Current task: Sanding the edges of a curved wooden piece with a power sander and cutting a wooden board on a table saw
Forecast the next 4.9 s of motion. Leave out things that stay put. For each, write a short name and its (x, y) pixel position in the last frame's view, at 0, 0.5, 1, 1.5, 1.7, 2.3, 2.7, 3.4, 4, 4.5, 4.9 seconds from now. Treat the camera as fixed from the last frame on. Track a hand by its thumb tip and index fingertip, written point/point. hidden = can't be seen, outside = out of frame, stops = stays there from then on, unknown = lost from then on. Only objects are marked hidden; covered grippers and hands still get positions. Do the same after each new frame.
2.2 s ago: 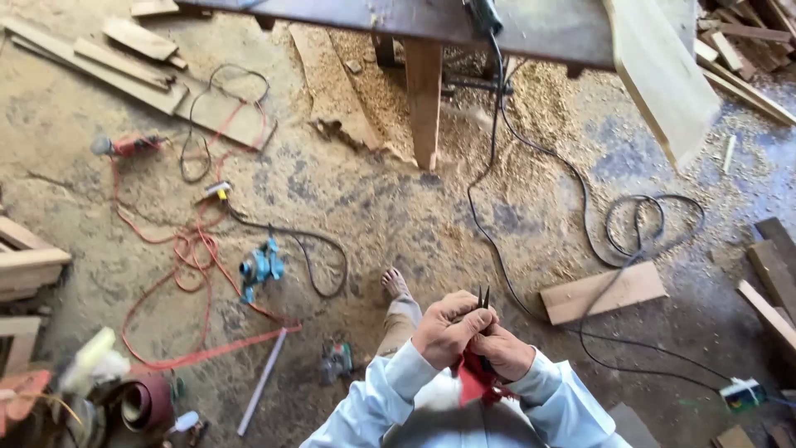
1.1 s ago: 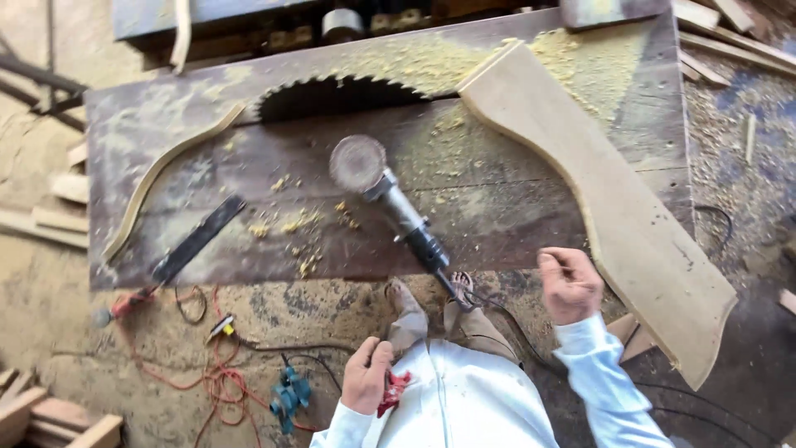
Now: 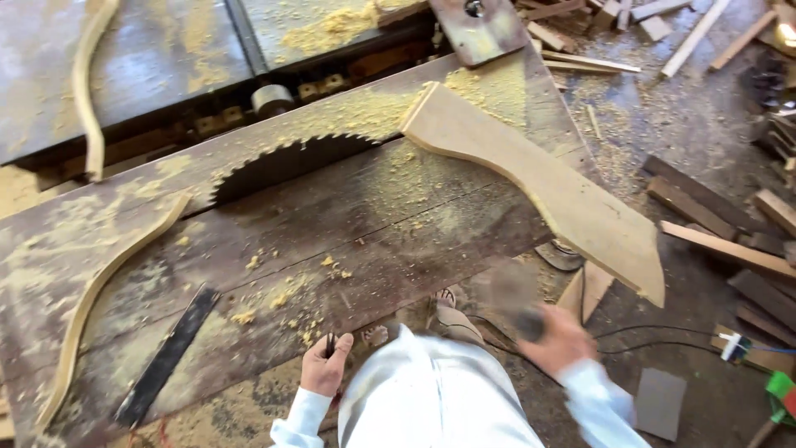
metal marking dividers with red ribbon: (330, 348) (460, 313) (570, 283) (472, 368) (393, 370) (322, 381) (322, 412) (252, 397) (226, 396) (255, 369) (278, 287)
angle grinder with sanding disc: (525, 311) outside (724, 248) (689, 241) (659, 239) (534, 130) (523, 115) stops
wide curved wooden board: (541, 180) (541, 180) (528, 204) (475, 240) (430, 267) (405, 269) (416, 258) (392, 261) (387, 280) (381, 290) (386, 286)
left hand: (348, 338)/(328, 361) (568, 290)/(578, 289) (590, 276)/(596, 276) (492, 340)/(482, 344) (420, 366)/(406, 364) (342, 364)/(319, 385) (403, 389)/(363, 348) (349, 390)/(308, 330) (311, 406)/(290, 342) (286, 369)/(274, 331) (325, 279)/(310, 248)
right hand: (522, 342)/(530, 306) (775, 379)/(776, 383) (714, 275)/(736, 252) (691, 277)/(705, 250) (669, 280)/(675, 252) (541, 158)/(553, 142) (522, 140)/(536, 113) (434, 162)/(453, 138) (449, 193)/(471, 176) (461, 210)/(466, 205) (451, 214)/(470, 197)

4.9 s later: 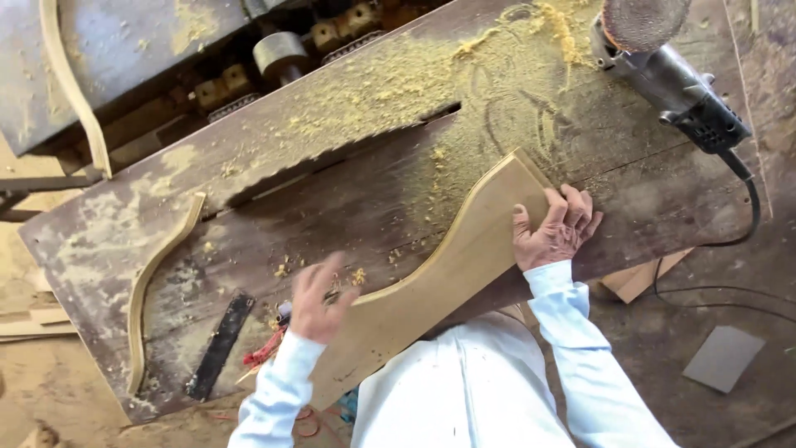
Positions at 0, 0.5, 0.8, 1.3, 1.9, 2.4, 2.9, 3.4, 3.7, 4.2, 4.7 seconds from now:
metal marking dividers with red ribbon: (308, 305) (294, 303) (152, 351) (441, 222) (453, 207) (450, 286) (436, 309) outside outside (211, 442) (217, 411)
wide curved wooden board: (429, 289) (423, 297) (423, 297) (426, 284) (431, 284) (396, 304) (396, 304) (411, 297) (416, 299) (416, 294) (423, 296)
left hand: (359, 291)/(342, 256) (303, 300)/(295, 295) (145, 331)/(149, 333) (453, 220)/(457, 200) (467, 201)/(472, 191) (452, 293)/(462, 304) (437, 326)/(446, 315) outside (223, 446)/(243, 439) (203, 429)/(210, 418) (226, 414)/(233, 402)
right hand: (518, 212)/(547, 191) (519, 207)/(551, 191) (524, 208)/(556, 192) (515, 211)/(549, 194) (514, 213)/(549, 193) (465, 272)/(446, 259) (446, 286)/(426, 288) (428, 294)/(419, 281) (427, 280)/(424, 269) (430, 277)/(428, 267) (437, 274)/(432, 267)

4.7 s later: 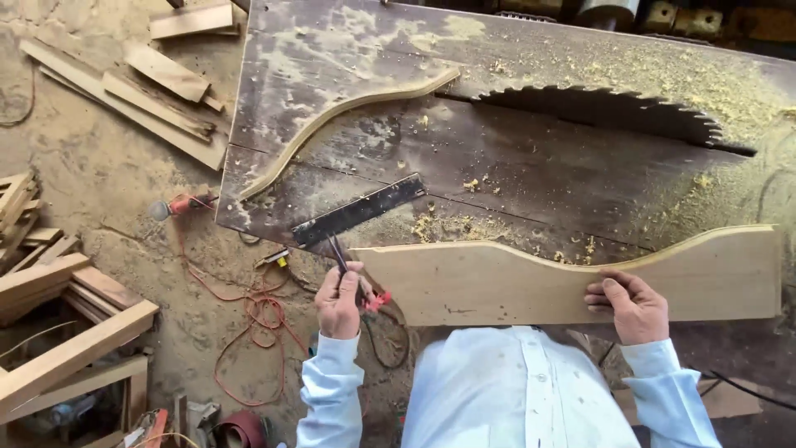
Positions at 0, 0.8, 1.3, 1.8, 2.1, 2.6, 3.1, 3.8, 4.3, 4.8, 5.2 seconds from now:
metal marking dividers with red ribbon: (343, 265) (345, 298) (465, 324) (584, 349) (690, 375) (727, 415) (625, 388) outside (648, 428) (697, 430) (670, 379)
left hand: (351, 273)/(360, 267) (349, 301)/(347, 294) (471, 339)/(482, 343) (577, 369)/(579, 350) (673, 399)/(665, 363) outside/(726, 416) (642, 385)/(634, 374) outside (660, 438)/(650, 445) (691, 446)/(687, 433) (683, 377)/(701, 349)
right hand: (607, 282)/(601, 274) (613, 288)/(606, 282) (511, 333)/(488, 309) (613, 336)/(594, 334) (734, 360)/(716, 351) (751, 392)/(740, 384) (705, 402)/(694, 386) outside/(712, 411) (745, 426)/(735, 402) (712, 419)/(700, 410) (665, 364)/(656, 358)

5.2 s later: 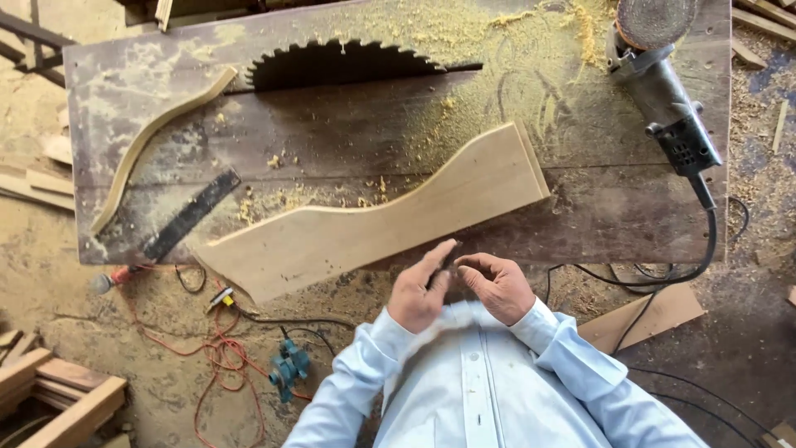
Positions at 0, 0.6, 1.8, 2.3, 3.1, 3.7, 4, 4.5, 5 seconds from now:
metal marking dividers with red ribbon: (435, 274) (444, 166) (436, 171) (458, 147) (482, 142) (475, 148) (457, 154) (428, 186) (389, 206)
wide curved wooden board: (383, 230) (393, 226) (403, 222) (416, 224) (420, 221) (406, 223) (404, 222) (398, 233) (397, 234)
left hand: (447, 269)/(453, 240) (447, 165)/(461, 149) (439, 160)/(455, 162) (463, 136)/(478, 134) (490, 134)/(505, 133) (483, 137)/(494, 147) (466, 146)/(475, 152) (429, 175)/(438, 182) (386, 198)/(400, 202)
right hand: (455, 267)/(452, 265) (466, 198)/(473, 192) (466, 197)/(477, 198) (465, 197)/(476, 199) (470, 200)/(474, 196) (474, 194)/(474, 194) (468, 192)/(476, 194) (466, 196)/(481, 197) (473, 194)/(485, 193)

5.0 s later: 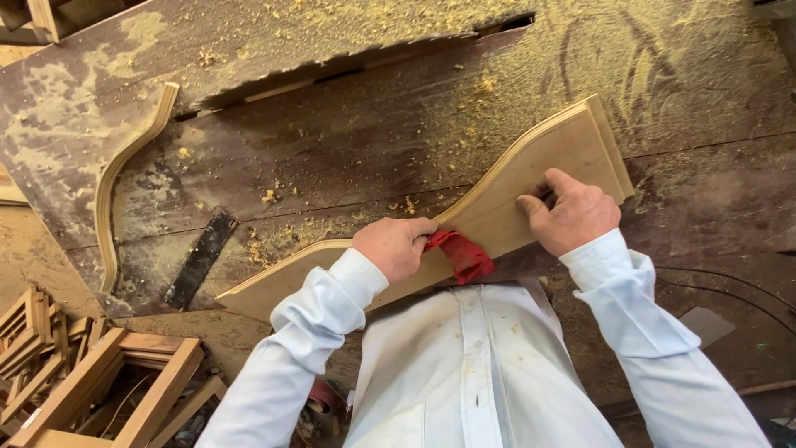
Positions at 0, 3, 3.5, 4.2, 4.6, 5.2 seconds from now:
metal marking dividers with red ribbon: (423, 236) (171, 162) stops
angle grinder with sanding disc: hidden (659, 274) (420, 291) (466, 277) (593, 252) (772, 167)
wide curved wooden board: (435, 255) (396, 277) (463, 261) (474, 248) (477, 247) (481, 247)
left hand: (420, 237)/(436, 230) (231, 307)/(209, 297) (294, 296)/(285, 280) (290, 294)/(290, 280) (288, 294)/(290, 281) (281, 301)/(282, 286)
right hand: (525, 201)/(540, 198) (554, 327)/(576, 317) (365, 347)/(394, 306) (410, 315)/(453, 284) (528, 286)/(563, 268) (713, 179)/(737, 165)

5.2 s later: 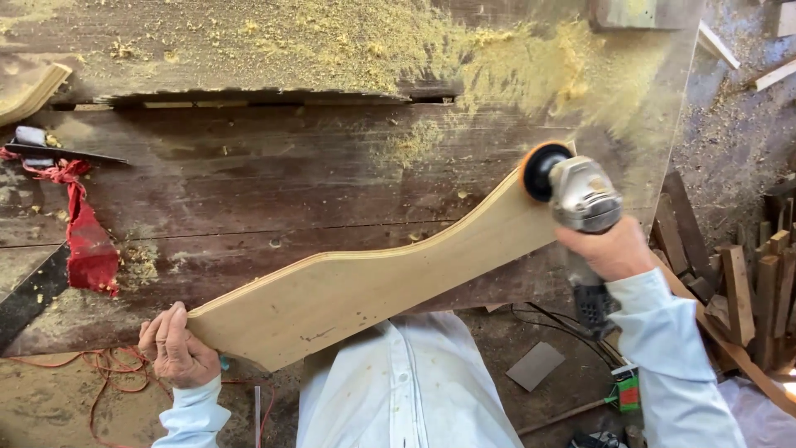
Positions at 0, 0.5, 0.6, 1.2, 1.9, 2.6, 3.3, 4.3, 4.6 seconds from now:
angle grinder with sanding disc: (587, 230) (564, 248) (516, 270) (292, 331) (370, 329) (503, 278) (689, 265) (646, 257) (644, 216)
wide curved wooden board: (398, 276) (409, 278) (408, 277) (365, 299) (371, 297) (392, 283) (430, 276) (430, 276) (441, 268)
left hand: (178, 330)/(182, 312) (177, 330)/(186, 313) (179, 327)/(185, 313) (183, 334)/(179, 315) (189, 332)/(189, 316) (197, 325)/(190, 309) (349, 341)/(366, 322) (596, 338)/(586, 279) (480, 289)/(478, 230)
right hand: (560, 233)/(572, 225) (534, 254)/(552, 250) (489, 285)/(505, 275) (263, 362)/(313, 322) (330, 351)/(367, 328) (476, 291)/(490, 280) (681, 258)/(674, 231) (627, 245)/(646, 238) (618, 216)/(635, 208)

